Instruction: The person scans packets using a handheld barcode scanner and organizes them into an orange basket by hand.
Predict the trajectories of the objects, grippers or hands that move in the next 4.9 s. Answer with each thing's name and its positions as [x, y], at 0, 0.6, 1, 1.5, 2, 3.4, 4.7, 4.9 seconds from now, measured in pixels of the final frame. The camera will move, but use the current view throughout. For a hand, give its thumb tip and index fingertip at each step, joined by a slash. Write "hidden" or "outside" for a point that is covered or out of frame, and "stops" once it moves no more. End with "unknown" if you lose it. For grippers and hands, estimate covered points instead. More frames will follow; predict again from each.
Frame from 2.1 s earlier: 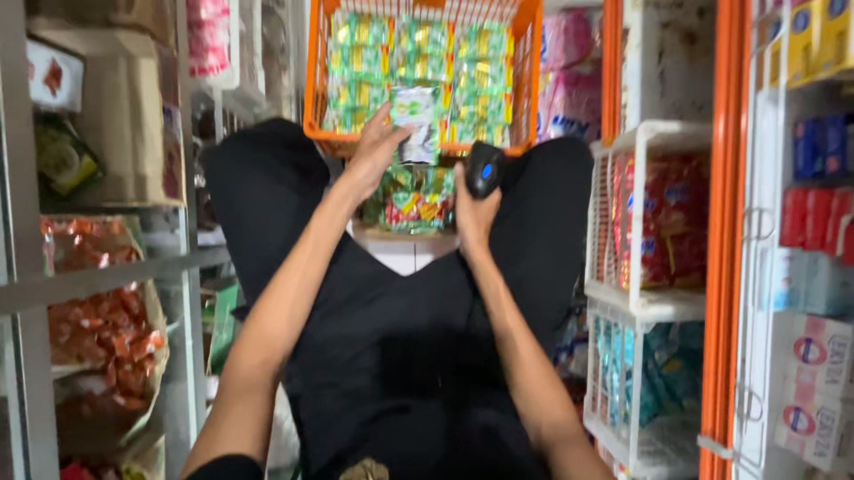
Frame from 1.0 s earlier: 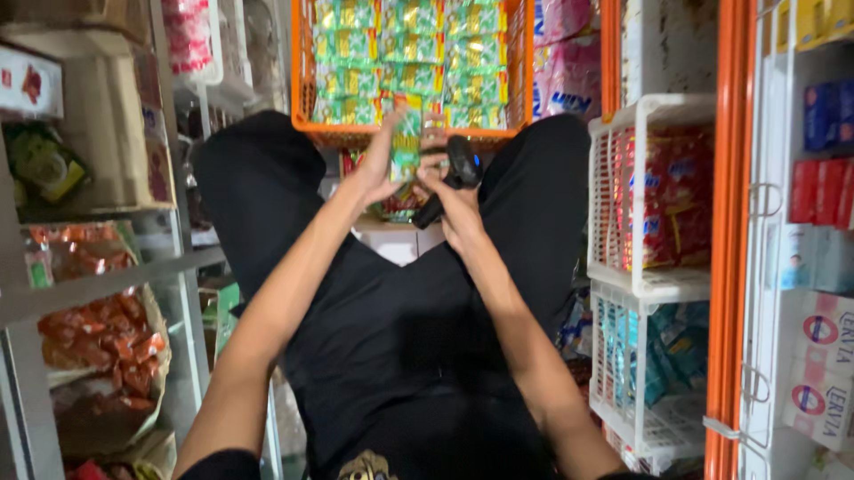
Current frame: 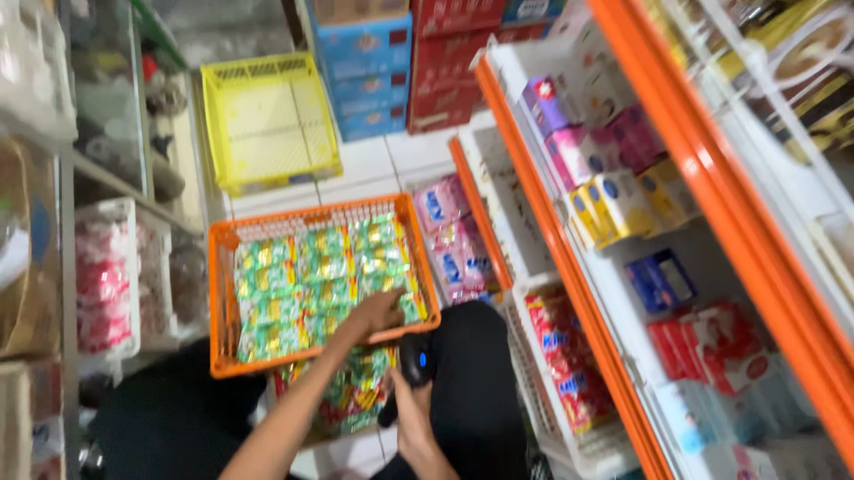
black handheld barcode scanner: [415, 360] [426, 362] [383, 355] [398, 360] [413, 358] [387, 367] [458, 294] [455, 292]
green sachet packet: [392, 305] [389, 335] [402, 308] [402, 308] [402, 308] [402, 308] hidden hidden
green sachet packet: hidden hidden hidden hidden [373, 357] [346, 318] [397, 302] [397, 297]
left hand: [399, 316]/[402, 292] [387, 336]/[388, 320] [363, 407]/[353, 387] [347, 403]/[348, 396] [347, 375]/[349, 363] [324, 346]/[308, 319] [414, 311]/[417, 282] [412, 305]/[412, 281]
right hand: [391, 372]/[391, 374] [405, 365]/[409, 358] [376, 377]/[382, 368] [384, 381]/[392, 379] [375, 382]/[393, 367] [360, 381]/[371, 384] [435, 304]/[434, 304] [433, 305]/[436, 304]

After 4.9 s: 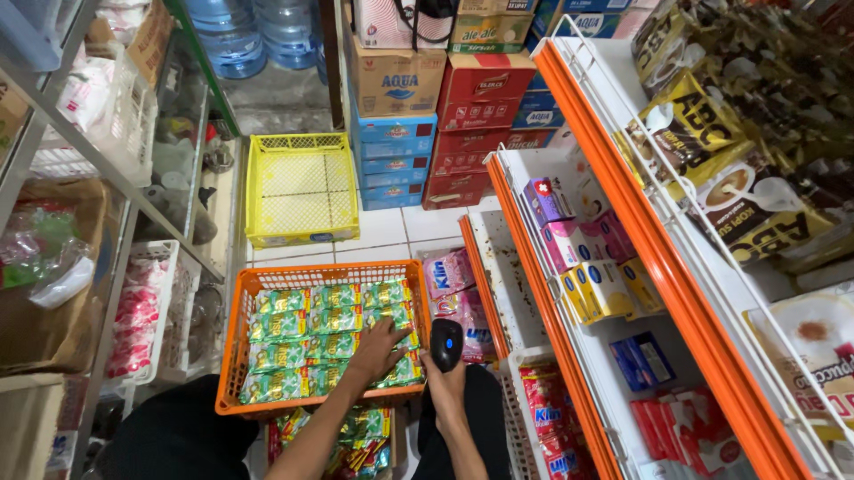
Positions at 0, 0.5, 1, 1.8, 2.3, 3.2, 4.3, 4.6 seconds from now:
black handheld barcode scanner: [446, 343] [388, 372] [410, 410] [372, 423] [387, 405] [450, 336] [434, 337] [445, 321]
green sachet packet: [394, 347] [409, 319] [409, 319] [409, 319] [409, 319] hidden hidden hidden
green sachet packet: hidden hidden hidden [319, 411] [346, 414] [387, 323] [395, 309] [395, 309]
left hand: [405, 352]/[408, 330] [360, 402]/[361, 388] [355, 470]/[356, 457] [307, 391]/[334, 379] [341, 394]/[353, 377] [377, 355]/[374, 307] [395, 307]/[402, 293] [398, 322]/[405, 307]
right hand: [424, 353]/[427, 352] [371, 397]/[372, 380] [390, 417]/[397, 432] [356, 437]/[361, 450] [364, 417]/[369, 413] [425, 344]/[426, 352] [413, 349]/[418, 347] [421, 330]/[422, 332]

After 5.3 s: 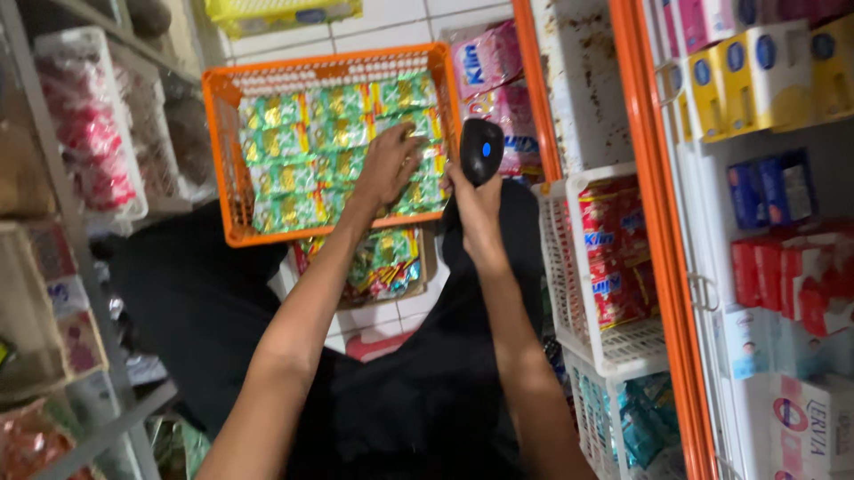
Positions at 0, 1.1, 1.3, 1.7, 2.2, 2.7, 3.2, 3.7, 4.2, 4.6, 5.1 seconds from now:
black handheld barcode scanner: [480, 151] [421, 306] [409, 299] [413, 282] [367, 308] [362, 309] [415, 259] [418, 160] [454, 108] [425, 111] [417, 129]
green sachet packet: hidden [375, 259] [361, 293] [364, 290] [284, 274] [299, 265] [354, 273] [383, 206] [392, 122] stops
left hand: [423, 163]/[429, 143] [364, 263]/[347, 253] [359, 283]/[341, 256] [358, 338]/[312, 297] [264, 266]/[270, 245] [283, 254]/[289, 239] [349, 262]/[340, 241] [384, 182]/[407, 192] [370, 119]/[378, 136] [323, 102]/[294, 81] [363, 124]/[355, 90]
right hand: [450, 163]/[449, 164] [399, 302]/[404, 311] [405, 296]/[401, 307] [382, 311]/[384, 288] [360, 327]/[366, 312] [357, 329]/[362, 315] [392, 274]/[397, 262] [399, 198]/[402, 177] [429, 133]/[434, 118] [394, 137]/[404, 109] [384, 148]/[398, 124]

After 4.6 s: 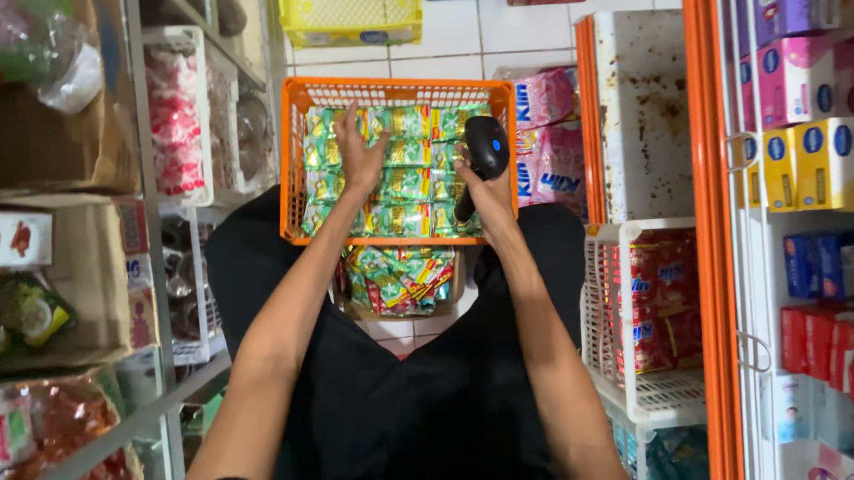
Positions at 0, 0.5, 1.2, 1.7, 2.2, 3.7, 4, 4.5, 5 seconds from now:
black handheld barcode scanner: [486, 148] [478, 164] [421, 276] [426, 293] [430, 311] [468, 454] [508, 409] [520, 300] [422, 203]
green sachet packet: hidden hidden hidden hidden [371, 281] [405, 305] [423, 342] [449, 328] [389, 199]
left hand: [388, 127]/[363, 105] [420, 151]/[417, 119] [382, 265]/[375, 270] [359, 283]/[342, 266] [355, 268]/[356, 269] [414, 373]/[408, 311] [435, 423]/[428, 334] [447, 432]/[474, 347] [381, 212]/[384, 191]
right hand: [454, 169]/[465, 143] [446, 178]/[460, 157] [408, 298]/[415, 303] [409, 301]/[410, 306] [408, 321]/[409, 317] [437, 476]/[447, 460] [466, 425]/[485, 418] [469, 333]/[480, 300] [416, 228]/[420, 222]

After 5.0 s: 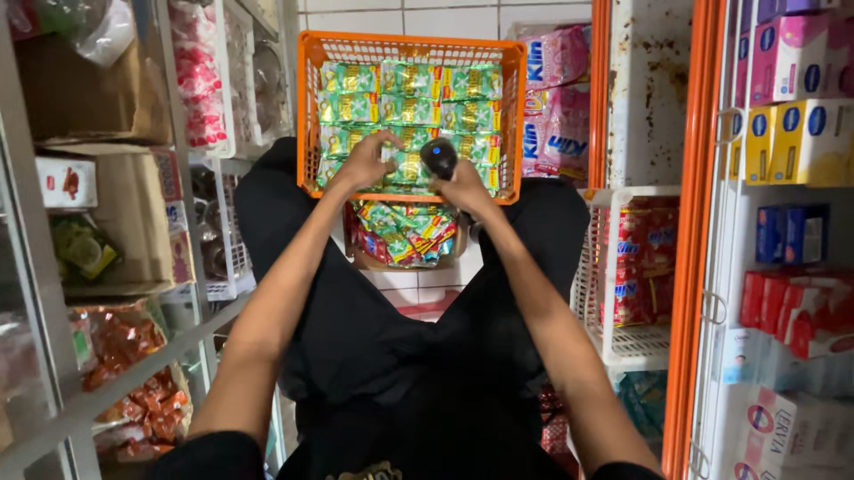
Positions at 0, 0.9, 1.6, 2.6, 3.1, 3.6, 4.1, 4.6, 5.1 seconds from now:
black handheld barcode scanner: [439, 157] [464, 137] [466, 136] [453, 273] [444, 293] [444, 337] [492, 339] [494, 287] [562, 180]
green sachet packet: hidden hidden hidden hidden [399, 265] [420, 285] [449, 338] [451, 319] [463, 183]
left hand: [399, 164]/[402, 144] [417, 156]/[421, 142] [419, 172]/[421, 158] [411, 249]/[372, 249] [408, 272]/[406, 262] [427, 295]/[431, 284] [426, 350]/[449, 324] [434, 356]/[459, 323] [477, 180]/[464, 142]
right hand: [432, 182]/[436, 177] [452, 158]/[453, 153] [452, 155]/[457, 156] [438, 279]/[434, 283] [430, 301]/[431, 302] [421, 353]/[431, 365] [476, 349]/[467, 329] [461, 318]/[480, 285] [545, 169]/[537, 174]

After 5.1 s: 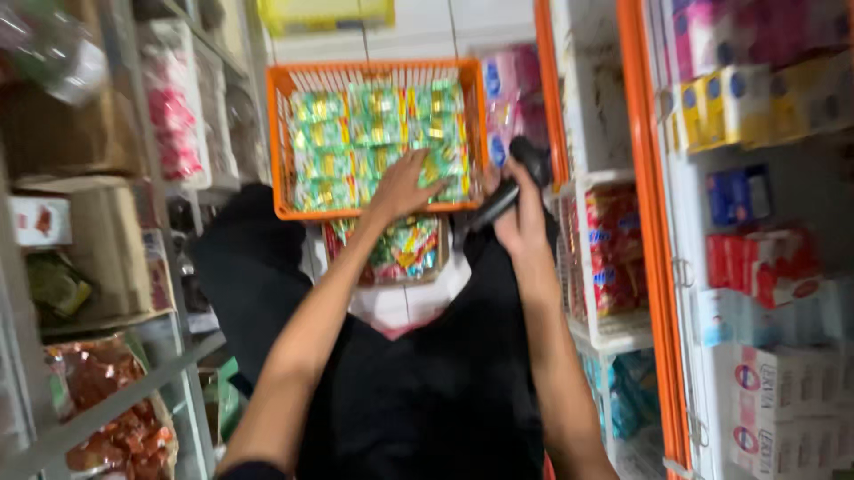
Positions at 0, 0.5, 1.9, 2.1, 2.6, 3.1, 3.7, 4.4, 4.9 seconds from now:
black handheld barcode scanner: [523, 167] [529, 119] [431, 231] [413, 256] [400, 255] [398, 208] [395, 92] [407, 82] [458, 136]
green sachet packet: hidden hidden [366, 226] [344, 190] [348, 190] [389, 242] [332, 120] [330, 117] hidden
left hand: [446, 176]/[431, 141] [432, 168]/[438, 144] [380, 238]/[379, 226] [349, 201]/[351, 193] [351, 196]/[349, 186] [382, 256]/[391, 243] [331, 142]/[299, 105] [351, 111]/[341, 83] [400, 228]/[398, 220]
right hand: [506, 157]/[500, 163] [517, 114]/[511, 129] [411, 251]/[414, 240] [408, 283]/[412, 269] [390, 279]/[398, 262] [395, 243]/[395, 224] [378, 117]/[380, 116] [388, 103]/[390, 98] [432, 165]/[437, 157]

